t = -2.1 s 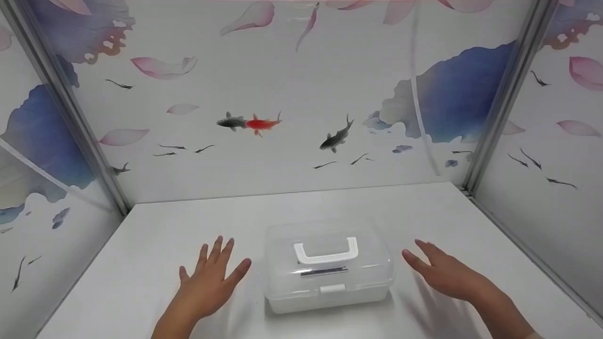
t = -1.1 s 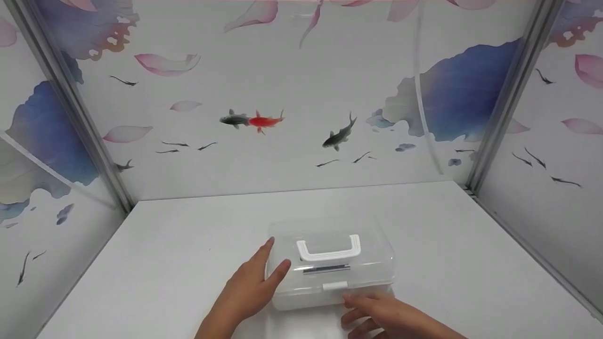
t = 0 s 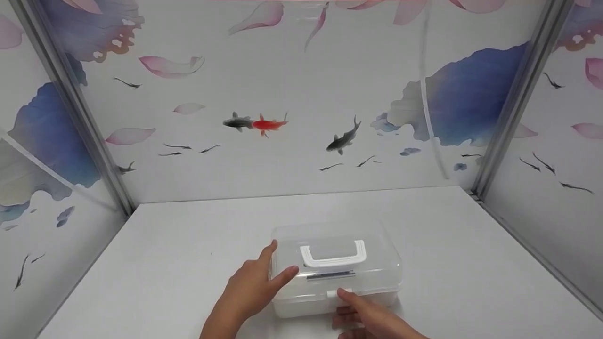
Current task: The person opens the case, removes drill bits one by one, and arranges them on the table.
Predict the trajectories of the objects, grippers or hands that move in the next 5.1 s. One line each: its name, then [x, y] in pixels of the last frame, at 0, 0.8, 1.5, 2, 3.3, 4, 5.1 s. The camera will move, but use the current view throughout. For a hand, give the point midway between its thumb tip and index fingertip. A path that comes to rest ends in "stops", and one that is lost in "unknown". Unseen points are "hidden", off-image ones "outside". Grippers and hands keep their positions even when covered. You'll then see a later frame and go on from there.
left hand: [291, 257] [292, 256] [293, 257] [293, 256] [293, 257] [293, 257] [288, 276]
right hand: [342, 301] [343, 300] [345, 308] [350, 312] [382, 325] [393, 292] [391, 273]

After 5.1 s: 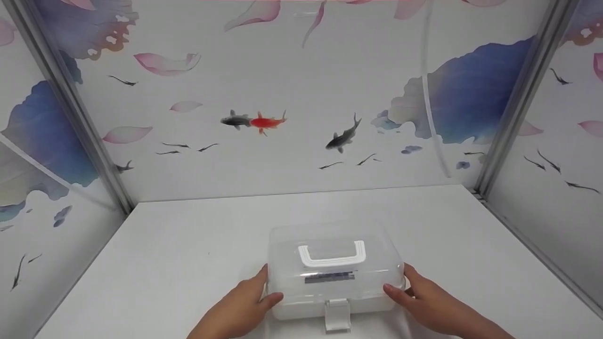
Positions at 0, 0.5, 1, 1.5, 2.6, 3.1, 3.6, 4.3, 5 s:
clear plastic case with white handle: [335, 270] [336, 269] [335, 268] [335, 268] [333, 261] stops
right hand: [390, 275] [393, 271] [395, 264] [397, 260] [391, 220] [383, 200] [377, 192] [374, 195] [377, 201]

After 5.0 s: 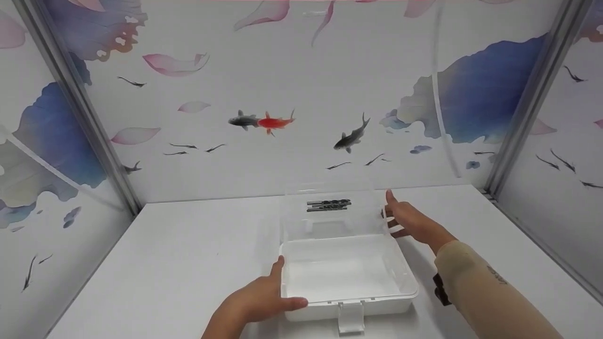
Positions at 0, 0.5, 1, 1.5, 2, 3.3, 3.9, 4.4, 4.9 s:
right hand: [387, 202] [387, 199] [389, 181] [371, 183] [355, 193] [345, 208] stops

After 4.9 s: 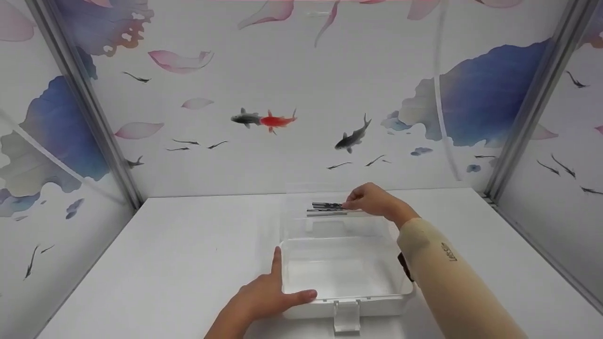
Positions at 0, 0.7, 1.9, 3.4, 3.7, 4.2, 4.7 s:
thick black and silver drill bit: [333, 205] [356, 190] [420, 233] [429, 254] [429, 254] stops
right hand: [348, 209] [375, 191] [438, 232] [443, 254] [444, 253] [444, 251] [448, 234]

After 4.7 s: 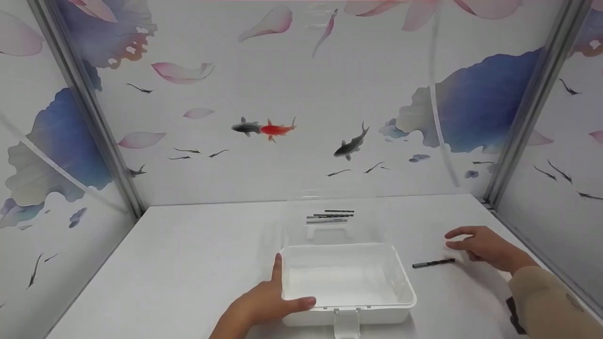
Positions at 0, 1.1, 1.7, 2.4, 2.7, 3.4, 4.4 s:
right hand: [448, 240] [447, 263] [419, 207] [362, 205] [353, 214] [348, 217] [347, 216]

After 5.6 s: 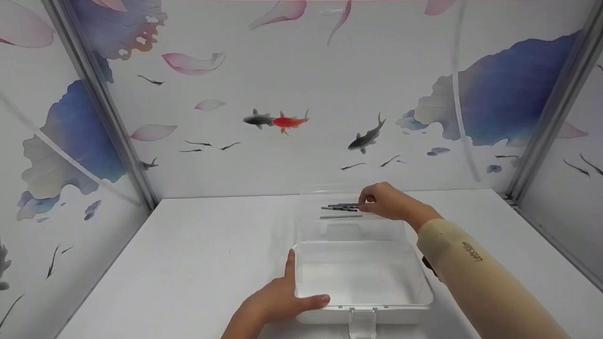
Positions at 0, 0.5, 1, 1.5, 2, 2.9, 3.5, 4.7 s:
thin gray drill bit: [347, 205] [349, 205] [350, 202] [371, 193] [400, 197] [450, 247] [455, 266] [453, 269]
right hand: [362, 210] [365, 211] [366, 206] [390, 193] [421, 198] [467, 246] [474, 264] [469, 269]

